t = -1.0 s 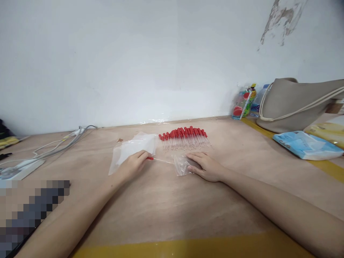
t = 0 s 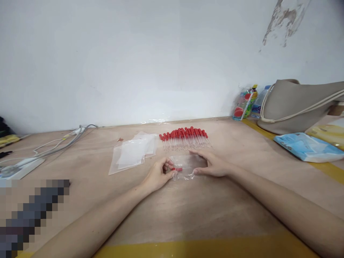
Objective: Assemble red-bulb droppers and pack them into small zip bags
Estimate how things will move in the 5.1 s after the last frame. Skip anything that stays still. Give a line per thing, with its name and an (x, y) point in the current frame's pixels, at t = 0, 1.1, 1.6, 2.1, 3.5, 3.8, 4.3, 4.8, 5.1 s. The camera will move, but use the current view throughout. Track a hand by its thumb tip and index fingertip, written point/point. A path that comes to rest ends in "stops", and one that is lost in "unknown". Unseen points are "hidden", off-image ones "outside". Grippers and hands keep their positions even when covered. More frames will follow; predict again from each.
red-bulb dropper: (162, 143) (162, 143) (162, 143) (154, 140) (166, 163) (172, 168) (178, 169) (182, 171) (183, 171)
left hand: (176, 172)/(173, 167) (162, 153)/(162, 151) (162, 134)/(160, 134) (155, 132)/(152, 129) (161, 163)/(158, 159) (167, 170)/(167, 165) (171, 168)/(173, 166) (174, 174)/(172, 164) (172, 174)/(177, 173)
right hand: (195, 174)/(188, 152) (193, 175)/(186, 156) (193, 175)/(186, 157) stops

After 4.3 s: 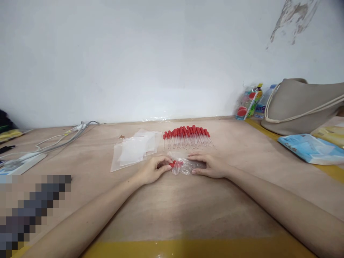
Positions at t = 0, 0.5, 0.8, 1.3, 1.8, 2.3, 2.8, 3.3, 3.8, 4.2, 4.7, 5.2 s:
red-bulb dropper: hidden hidden hidden hidden (165, 141) (165, 139) (151, 152) (166, 160) (177, 164) (182, 163) stops
left hand: (172, 166)/(174, 165) (175, 172)/(173, 163) (173, 172)/(178, 171) (168, 166)/(167, 152) (160, 147)/(160, 145) (163, 142)/(159, 131) (155, 151)/(145, 142) (163, 159)/(163, 156) (169, 164)/(170, 153) (169, 164)/(168, 153) (163, 147)/(162, 144) (165, 129)/(163, 129)

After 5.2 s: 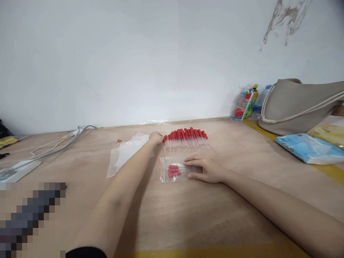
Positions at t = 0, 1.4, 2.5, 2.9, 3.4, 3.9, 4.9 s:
red-bulb dropper: (164, 145) (159, 161) (177, 164) stops
red-bulb dropper: hidden hidden hidden (166, 145) (165, 143) (162, 142) (150, 161)
left hand: (163, 132)/(161, 132) (153, 159)/(149, 157) (167, 170)/(162, 169) (165, 174)/(166, 166) (165, 140)/(163, 138) (159, 128)/(159, 127) (148, 157)/(143, 154)

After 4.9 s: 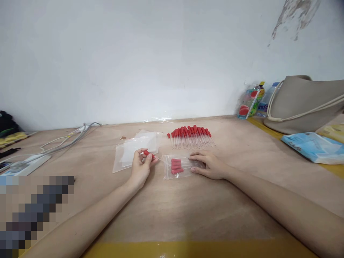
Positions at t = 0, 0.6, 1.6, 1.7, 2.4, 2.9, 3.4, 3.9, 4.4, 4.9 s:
red-bulb dropper: (154, 157) (156, 159) (176, 165) (180, 165) (185, 167) hidden hidden hidden hidden hidden
small clear zip bag: (183, 166) (183, 166) (183, 166) (183, 166) (184, 169) (192, 173) (228, 176) (224, 140) stops
small clear zip bag: hidden hidden hidden hidden hidden (134, 152) (134, 151) (133, 153) (164, 168) (167, 168)
left hand: (153, 154)/(147, 150) (154, 156)/(147, 154) (166, 167)/(165, 160) (169, 166)/(167, 160) (167, 168)/(169, 164) (172, 177)/(178, 176) (144, 153)/(136, 148) (140, 152)/(140, 148) (159, 175)/(166, 165) (168, 180)/(172, 164)
right hand: (193, 171)/(188, 159) (193, 171)/(188, 159) (193, 171)/(187, 159) (193, 171)/(188, 160) (197, 169)/(188, 160) (179, 188)/(182, 179) (237, 190)/(230, 189) (227, 144)/(222, 142) (190, 146)/(191, 148) (167, 139)/(170, 140)

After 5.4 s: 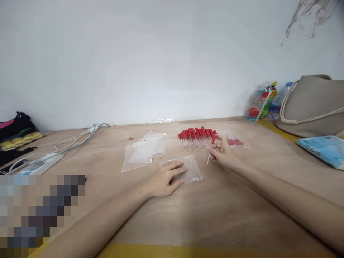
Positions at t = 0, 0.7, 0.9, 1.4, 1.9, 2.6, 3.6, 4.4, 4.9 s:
small clear zip bag: (183, 170) (188, 168) (187, 167) (192, 170) (195, 169) (195, 172) (196, 168) stops
red-bulb dropper: (211, 150) (204, 162) (202, 165) (200, 166) (193, 170) stops
red-bulb dropper: hidden hidden hidden hidden hidden (196, 135) (215, 157) (199, 171) (196, 173)
left hand: (183, 182)/(188, 169) (188, 180)/(191, 161) (188, 180)/(192, 160) (183, 176)/(188, 166) (183, 176)/(190, 168) (181, 176)/(187, 171) (183, 177)/(189, 168) (183, 177)/(187, 163) (183, 175)/(180, 172)
right hand: (206, 146)/(212, 136) (210, 162)/(212, 159) (210, 167)/(211, 164) (207, 167)/(205, 166) (204, 166)/(205, 165) (195, 140)/(194, 135) (217, 150)/(224, 149) (205, 167)/(204, 169) (206, 137)/(205, 135)

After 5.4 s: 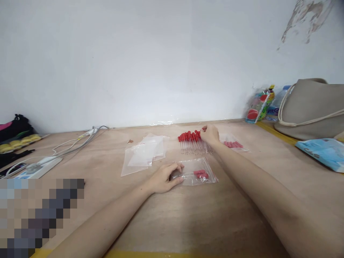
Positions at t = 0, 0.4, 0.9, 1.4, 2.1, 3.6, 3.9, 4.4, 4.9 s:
red-bulb dropper: (205, 136) (221, 151) (202, 166) (193, 171) stops
red-bulb dropper: hidden hidden hidden hidden (204, 137) (225, 155) (217, 156) (206, 163) (195, 166)
left hand: (183, 180)/(182, 175) (183, 180)/(187, 168) (184, 181)/(187, 167) (184, 181)/(188, 169) (184, 182)/(184, 175) (185, 182)/(188, 167) stops
right hand: (202, 130)/(201, 130) (226, 138)/(227, 136) (210, 164)/(211, 163) (206, 162)/(205, 165) (202, 131)/(202, 131) (235, 143)/(239, 146) (223, 148)/(227, 149) (213, 159)/(216, 157) (206, 162)/(202, 162)

